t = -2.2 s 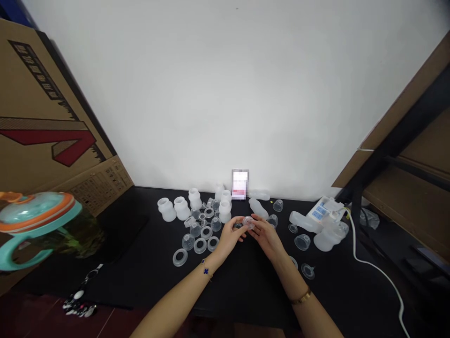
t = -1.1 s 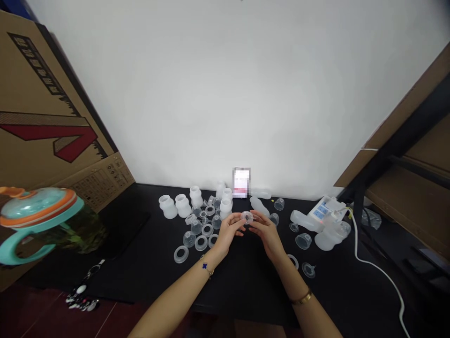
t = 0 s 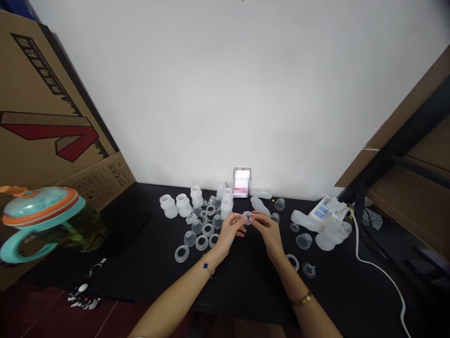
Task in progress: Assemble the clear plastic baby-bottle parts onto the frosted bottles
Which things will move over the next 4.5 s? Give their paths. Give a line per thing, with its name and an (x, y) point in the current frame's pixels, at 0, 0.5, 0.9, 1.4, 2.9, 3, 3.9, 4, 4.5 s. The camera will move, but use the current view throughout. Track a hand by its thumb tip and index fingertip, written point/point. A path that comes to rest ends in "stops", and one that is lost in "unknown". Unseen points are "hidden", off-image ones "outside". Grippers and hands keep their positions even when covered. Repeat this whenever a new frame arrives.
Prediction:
left hand: (247, 217)/(244, 219) (247, 216)/(244, 219) (245, 216)/(243, 219) (248, 217)/(247, 215) (247, 216)/(253, 216) (248, 216)/(253, 216) (255, 225)/(254, 219) (254, 224)/(253, 219) (252, 223)/(251, 215)

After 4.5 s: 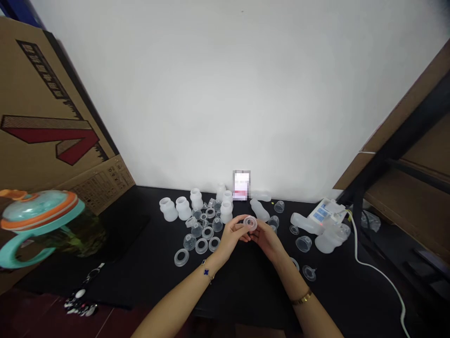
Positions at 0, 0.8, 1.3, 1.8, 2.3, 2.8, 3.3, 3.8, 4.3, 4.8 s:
left hand: (252, 226)/(251, 218) (251, 225)/(252, 219) (245, 221)/(244, 215) (245, 221)/(241, 219) (247, 223)/(242, 219) stops
right hand: (253, 219)/(250, 222) (254, 218)/(252, 221) (253, 218)/(247, 213) (249, 223)/(246, 222) stops

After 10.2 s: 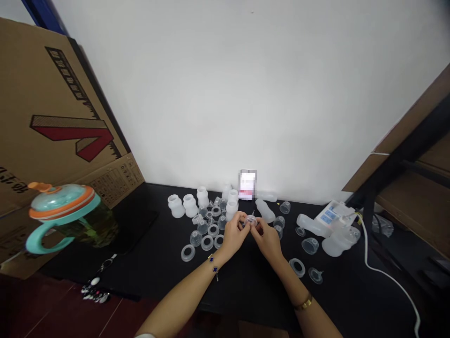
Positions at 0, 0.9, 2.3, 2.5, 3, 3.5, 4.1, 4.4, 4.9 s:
left hand: (249, 222)/(248, 220) (252, 223)/(252, 226) (251, 223)/(253, 223) (252, 223)/(250, 228) (251, 223)/(248, 229) (250, 222)/(248, 228) (250, 223)/(250, 226) (248, 221)/(247, 222) (249, 221)/(248, 220)

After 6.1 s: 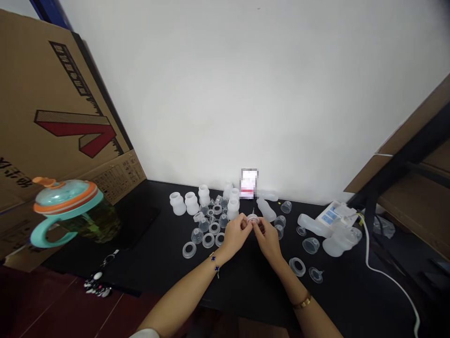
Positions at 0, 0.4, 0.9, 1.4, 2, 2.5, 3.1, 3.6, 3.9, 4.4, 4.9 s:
left hand: (252, 221)/(246, 228) (251, 222)/(246, 228) (252, 221)/(246, 228) (249, 220)/(245, 225) (248, 220)/(247, 220) stops

